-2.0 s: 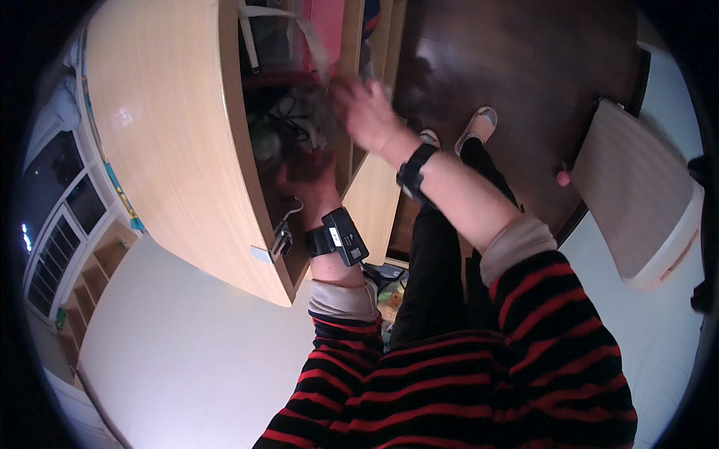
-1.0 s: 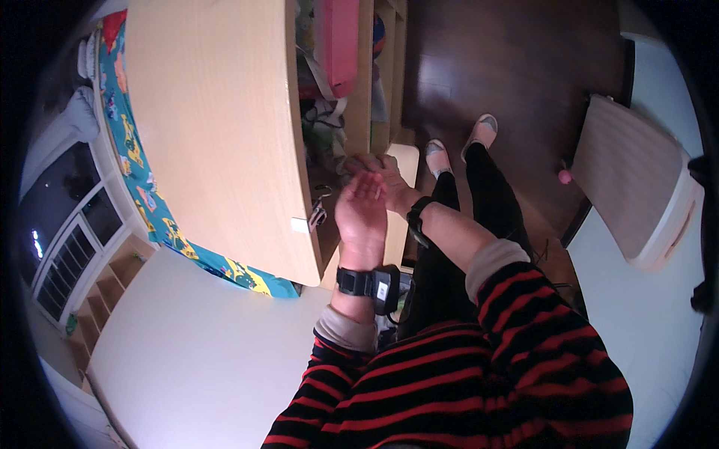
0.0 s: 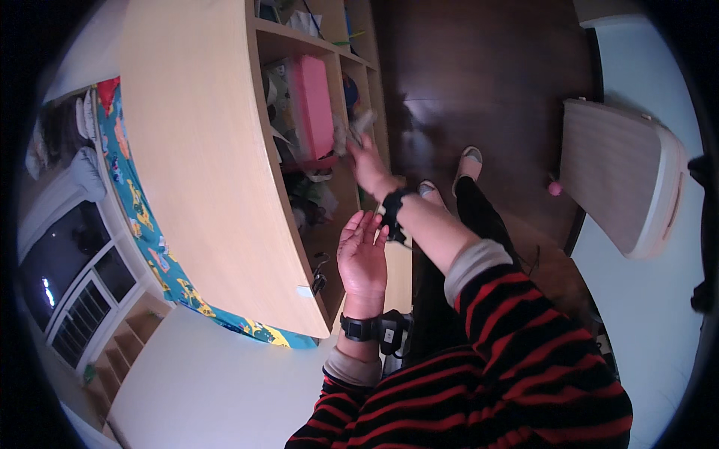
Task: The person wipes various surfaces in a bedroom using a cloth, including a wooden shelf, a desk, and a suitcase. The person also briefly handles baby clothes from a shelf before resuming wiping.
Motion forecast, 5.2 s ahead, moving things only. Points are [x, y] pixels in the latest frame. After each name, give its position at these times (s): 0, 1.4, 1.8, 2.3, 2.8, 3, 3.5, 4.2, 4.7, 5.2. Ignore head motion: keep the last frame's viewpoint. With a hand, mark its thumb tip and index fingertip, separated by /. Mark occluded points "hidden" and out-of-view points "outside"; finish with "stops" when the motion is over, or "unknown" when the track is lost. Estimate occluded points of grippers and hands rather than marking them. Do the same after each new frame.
light grey wiping cloth: [353, 131] [508, 106] [402, 30] [377, 19] [299, 22] [296, 19] outside [306, 30] outside outside
left hand: [358, 231]/[362, 214] [416, 101]/[456, 84] [391, 37]/[401, 27] [374, 52]/[382, 53] [397, 45]/[401, 44] [401, 60]/[406, 60] [388, 60]/[397, 60] [394, 61]/[402, 61] [409, 67]/[418, 67] [402, 61]/[412, 61]
right hand: [349, 152]/[346, 136] [532, 78]/[507, 65] [423, 71]/[394, 0] [361, 8]/outside [306, 38]/[302, 33] [284, 39]/[281, 32] outside [316, 42]/[302, 40] outside outside

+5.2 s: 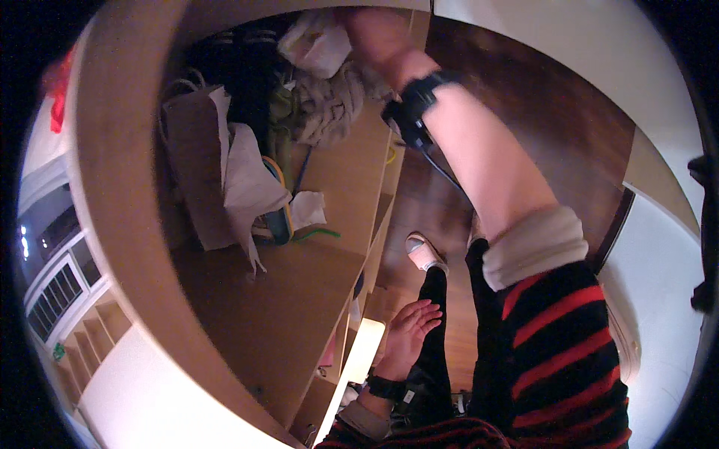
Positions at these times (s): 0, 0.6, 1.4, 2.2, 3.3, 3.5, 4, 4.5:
light grey wiping cloth: [331, 107] [336, 101] [341, 95] [324, 52] hidden hidden [343, 11] [308, 88]
left hand: [415, 312]/[426, 301] [405, 337]/[416, 320] [422, 321]/[435, 311] [418, 314]/[428, 306] [405, 299]/[420, 290] [405, 297]/[421, 287] [413, 309]/[431, 301] [400, 332]/[419, 329]

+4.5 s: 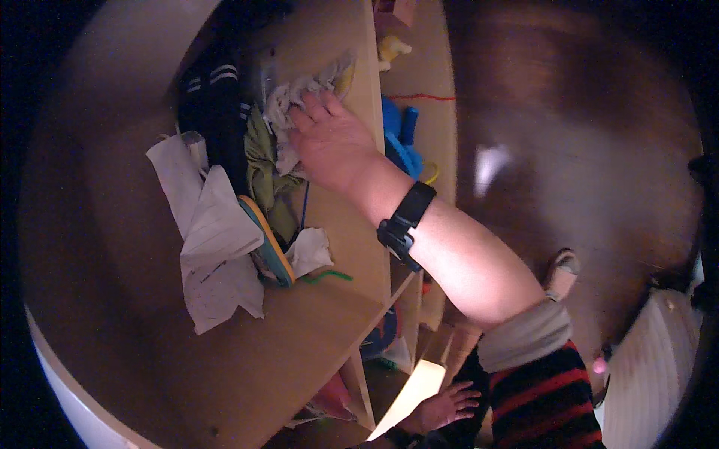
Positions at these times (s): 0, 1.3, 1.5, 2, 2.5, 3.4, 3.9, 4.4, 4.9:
light grey wiping cloth: [301, 110] [338, 181] [334, 73] [347, 130] [358, 182] outside hidden hidden hidden
left hand: [446, 387]/[472, 383] [433, 367]/[461, 364] [439, 371]/[465, 364] [440, 370]/[470, 361] [454, 398]/[476, 390] outside outside unknown
right hand: [311, 162]/[301, 136] [363, 214]/[351, 202] [355, 102]/[334, 76] outside [388, 218]/[364, 191] outside/[596, 427] unknown

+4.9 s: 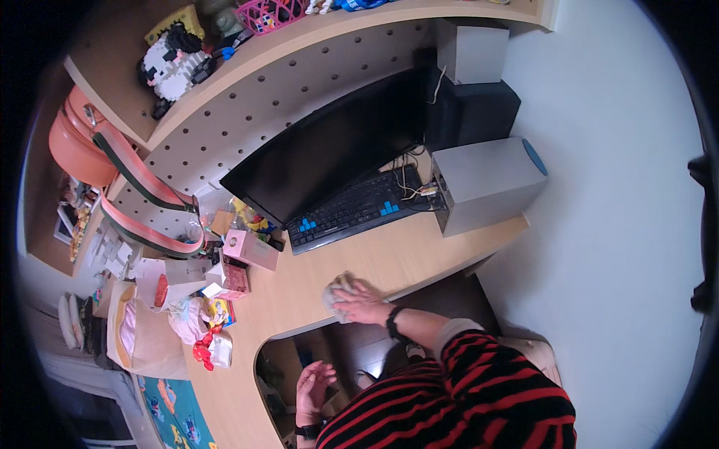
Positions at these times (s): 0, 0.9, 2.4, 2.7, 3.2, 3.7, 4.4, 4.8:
light grey wiping cloth: [340, 296] [374, 257] [265, 440] [228, 388] outside outside outside outside
left hand: [311, 375]/[319, 363] [274, 371]/[284, 362] [297, 437]/[298, 434] outside outside outside outside outside
right hand: [350, 317]/[338, 305] [365, 278]/[365, 256] [278, 435]/[268, 444] [238, 390]/[226, 392] outside outside [259, 415]/[253, 417] [295, 448]/outside

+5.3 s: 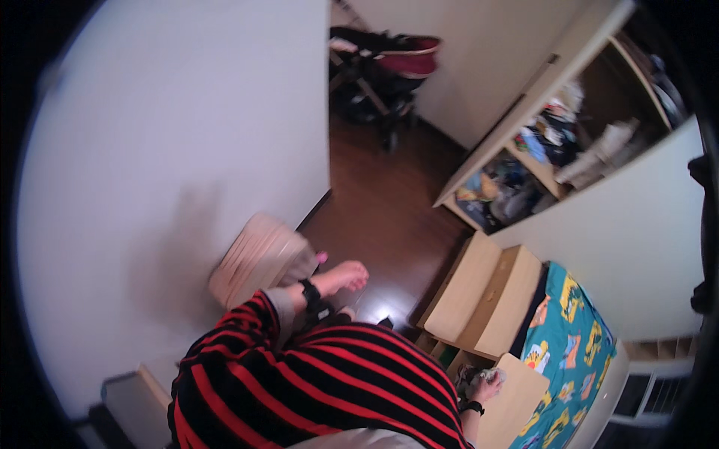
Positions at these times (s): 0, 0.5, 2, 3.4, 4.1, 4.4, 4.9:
light grey wiping cloth: [492, 378] [435, 280] [219, 297] [248, 250] [239, 311] [266, 266] [304, 242]
left hand: [366, 274]/[367, 278] [322, 269]/[326, 272] [264, 302]/[242, 314] [266, 301]/[245, 316] [237, 317]/[244, 318] [237, 314]/[242, 321] [257, 308]/[251, 311]
right hand: [483, 377]/[497, 373] [439, 280]/[437, 269] [223, 295]/[219, 296] [249, 243]/[244, 242] [250, 317]/[245, 312] [275, 270]/[265, 264] [305, 247]/[312, 240]

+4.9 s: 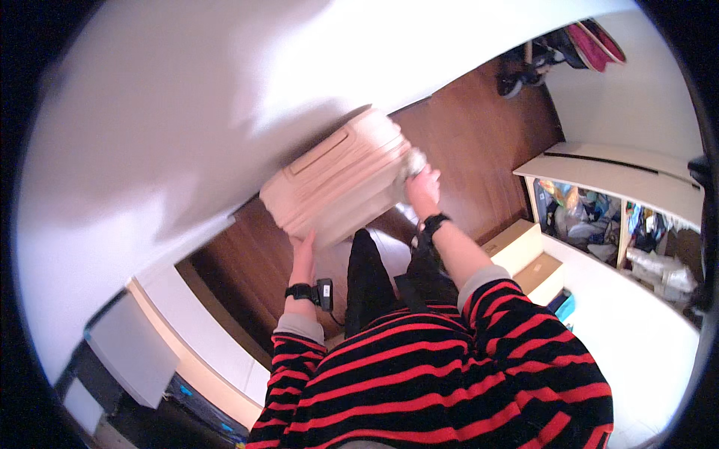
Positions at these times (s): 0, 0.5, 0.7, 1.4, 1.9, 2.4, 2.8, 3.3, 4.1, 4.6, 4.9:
light grey wiping cloth: [411, 168] [336, 221] [420, 174] [598, 155] [594, 63] [575, 14] outside outside outside hidden hidden
left hand: [313, 230]/[298, 224] [308, 230]/[309, 226] [375, 205]/[371, 200] [597, 150]/[597, 154] [584, 46]/[594, 59] [581, 9]/[583, 15] outside outside outside unknown
right hand: [411, 176]/[421, 171] [348, 230]/[346, 224] [425, 179]/[415, 173] [597, 156]/[598, 147] [598, 81]/[606, 64] [575, 20]/[577, 10] outside outside outside unknown

